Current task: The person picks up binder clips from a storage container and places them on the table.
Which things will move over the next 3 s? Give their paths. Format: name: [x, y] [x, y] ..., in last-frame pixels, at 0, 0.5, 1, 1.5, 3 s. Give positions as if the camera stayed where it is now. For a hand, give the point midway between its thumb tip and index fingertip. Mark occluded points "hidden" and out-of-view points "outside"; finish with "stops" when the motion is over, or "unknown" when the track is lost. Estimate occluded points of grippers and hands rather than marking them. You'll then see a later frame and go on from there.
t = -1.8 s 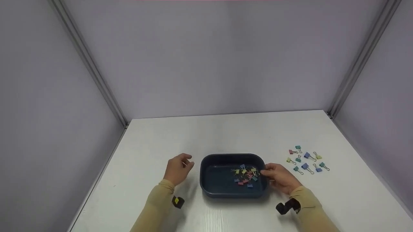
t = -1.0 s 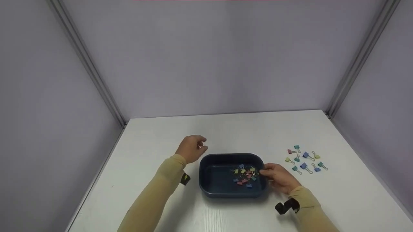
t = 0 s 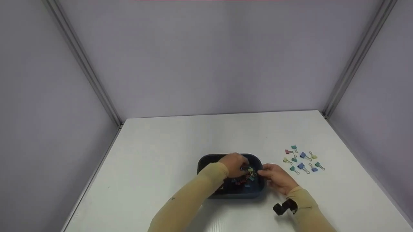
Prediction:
left hand: [245, 170] [250, 181] [250, 180] [249, 179] [197, 140]

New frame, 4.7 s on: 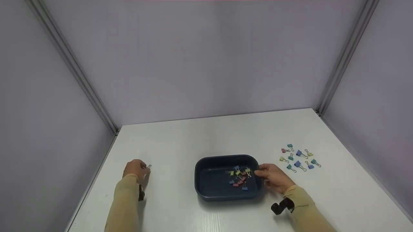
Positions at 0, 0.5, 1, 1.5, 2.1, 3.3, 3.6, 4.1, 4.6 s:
left hand: [146, 168] [154, 157] [187, 148] [216, 149] [233, 160] [241, 184] [241, 184] [241, 184] [243, 181]

